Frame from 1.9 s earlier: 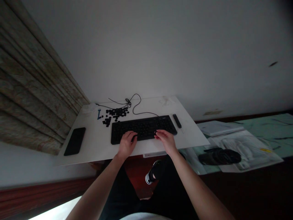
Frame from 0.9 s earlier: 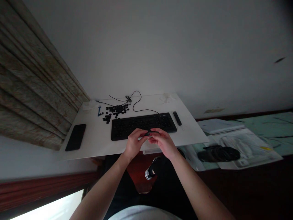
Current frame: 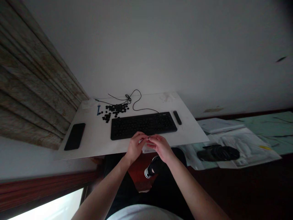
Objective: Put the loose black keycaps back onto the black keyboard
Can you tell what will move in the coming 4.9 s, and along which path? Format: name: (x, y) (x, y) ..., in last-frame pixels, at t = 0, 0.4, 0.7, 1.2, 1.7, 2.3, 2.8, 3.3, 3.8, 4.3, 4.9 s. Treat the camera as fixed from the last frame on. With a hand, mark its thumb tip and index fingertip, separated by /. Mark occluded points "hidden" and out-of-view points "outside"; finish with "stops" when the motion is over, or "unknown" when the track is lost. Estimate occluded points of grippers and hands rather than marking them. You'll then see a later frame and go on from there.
black keycap: (148, 138) (147, 136) (150, 133) (147, 126) (143, 127) (142, 127) (142, 127) hidden hidden hidden hidden
left hand: (147, 139)/(149, 139) (143, 137)/(145, 135) (124, 130)/(126, 128) (125, 131)/(127, 129) (125, 131)/(127, 128) (125, 131)/(126, 129) (125, 130)/(126, 129) (125, 131)/(126, 129) (124, 130)/(126, 127) (111, 118)/(111, 114) (114, 115)/(114, 113)
right hand: (149, 139)/(151, 139) (148, 139)/(148, 137) (150, 133)/(151, 133) (146, 128)/(146, 128) (143, 130)/(143, 129) (143, 128)/(143, 129) (143, 129)/(143, 129) (143, 130)/(145, 128) (162, 122)/(164, 126) (162, 122)/(162, 124) (162, 122)/(162, 124)

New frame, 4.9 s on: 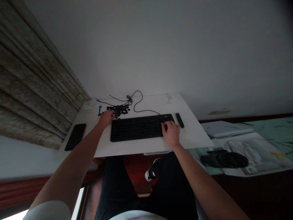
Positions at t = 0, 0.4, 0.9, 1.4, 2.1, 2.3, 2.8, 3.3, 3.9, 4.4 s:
black keycap: hidden hidden (123, 116) (135, 129) (140, 138) (141, 138) (143, 137) (161, 118) (158, 116) (159, 116)
left hand: (114, 116)/(115, 114) (112, 115)/(115, 113) (123, 119)/(122, 115) (133, 131)/(131, 127) (139, 141)/(139, 137) (140, 142)/(142, 139) (143, 141)/(143, 136) (136, 135)/(136, 131) (135, 134)/(136, 129) (136, 134)/(136, 129)
right hand: (163, 124)/(163, 126) (163, 124)/(163, 126) (163, 124)/(163, 126) (144, 131)/(144, 129) (141, 141)/(141, 138) (141, 142)/(142, 137) (144, 140)/(143, 138) (158, 119)/(160, 119) stops

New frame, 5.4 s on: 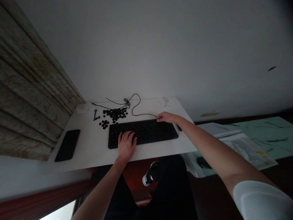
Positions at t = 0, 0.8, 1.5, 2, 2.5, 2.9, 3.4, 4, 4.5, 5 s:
black keycap: hidden hidden hidden hidden hidden hidden hidden hidden (124, 119) (129, 132)
left hand: (135, 138)/(135, 134) (135, 138)/(135, 134) (135, 139)/(135, 134) (136, 139)/(135, 134) (135, 138)/(135, 134) (135, 139)/(135, 134) (118, 124)/(121, 122) (119, 121)/(119, 120) (124, 121)/(121, 117) (127, 134)/(123, 132)
right hand: (157, 122)/(157, 122) (157, 122)/(158, 122) (155, 123)/(156, 122) (156, 123)/(157, 121) (156, 118)/(156, 122) (155, 122)/(156, 122) (154, 121)/(156, 122) (155, 120)/(157, 122) (155, 120)/(156, 121) (152, 122)/(151, 124)

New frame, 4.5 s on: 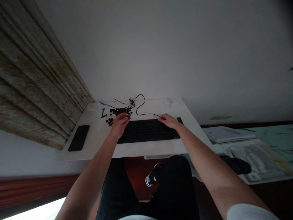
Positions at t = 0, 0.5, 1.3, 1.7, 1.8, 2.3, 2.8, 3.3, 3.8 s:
black keycap: (128, 117) (132, 128) (143, 138) (147, 139) (147, 139) (147, 137) (147, 140) (164, 130) (162, 123)
left hand: (128, 118)/(125, 115) (130, 130)/(127, 127) (143, 142)/(142, 140) (145, 143)/(147, 139) (146, 144)/(149, 139) (146, 143)/(146, 138) (146, 144)/(148, 140) (130, 136)/(132, 133) (129, 135)/(129, 132)
right hand: (158, 120)/(160, 121) (154, 121)/(153, 122) (144, 141)/(143, 138) (147, 141)/(147, 139) (147, 141)/(147, 139) (149, 142)/(150, 136) (148, 142)/(146, 140) (162, 131)/(164, 130) (161, 124)/(161, 124)

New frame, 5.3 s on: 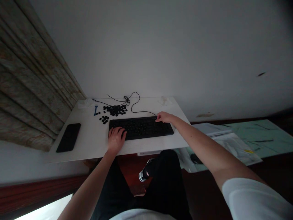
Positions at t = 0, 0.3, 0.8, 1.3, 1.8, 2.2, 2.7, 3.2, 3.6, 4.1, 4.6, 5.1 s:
black keycap: hidden hidden hidden hidden hidden hidden (115, 113) (124, 119) (141, 134) (146, 138) (146, 139) (152, 132)
left hand: (125, 133)/(125, 130) (125, 134)/(125, 131) (124, 133)/(125, 130) (106, 121)/(106, 117) (106, 117)/(108, 117) (106, 115)/(108, 114) (114, 115)/(113, 112) (122, 121)/(122, 119) (140, 135)/(138, 134) (147, 139)/(146, 139) (142, 141)/(144, 139) (117, 133)/(118, 131)
right hand: (155, 122)/(158, 121) (156, 118)/(158, 120) (170, 123)/(169, 124) (168, 122)/(168, 124) (169, 122)/(168, 123) (170, 122)/(169, 123) (169, 122)/(169, 123) (170, 122)/(169, 124) (168, 125)/(167, 126) (147, 141)/(145, 140) (147, 140)/(146, 140) (151, 131)/(150, 131)

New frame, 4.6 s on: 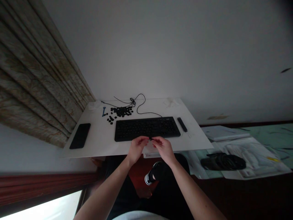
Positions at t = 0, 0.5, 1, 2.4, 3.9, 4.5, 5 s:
black keycap: (151, 139) (157, 132) (151, 127) hidden hidden hidden hidden
black keycap: hidden hidden hidden hidden hidden (130, 118) (149, 136)
left hand: (147, 141)/(149, 139) (123, 133)/(124, 131) (127, 133)/(128, 131) (125, 132)/(127, 130) (116, 117)/(116, 117) (128, 118)/(133, 119) (146, 136)/(149, 138)
right hand: (152, 140)/(151, 140) (156, 132)/(156, 132) (150, 128)/(151, 129) (156, 118)/(160, 120) (175, 123)/(175, 125) (177, 123)/(177, 125) (152, 136)/(151, 134)

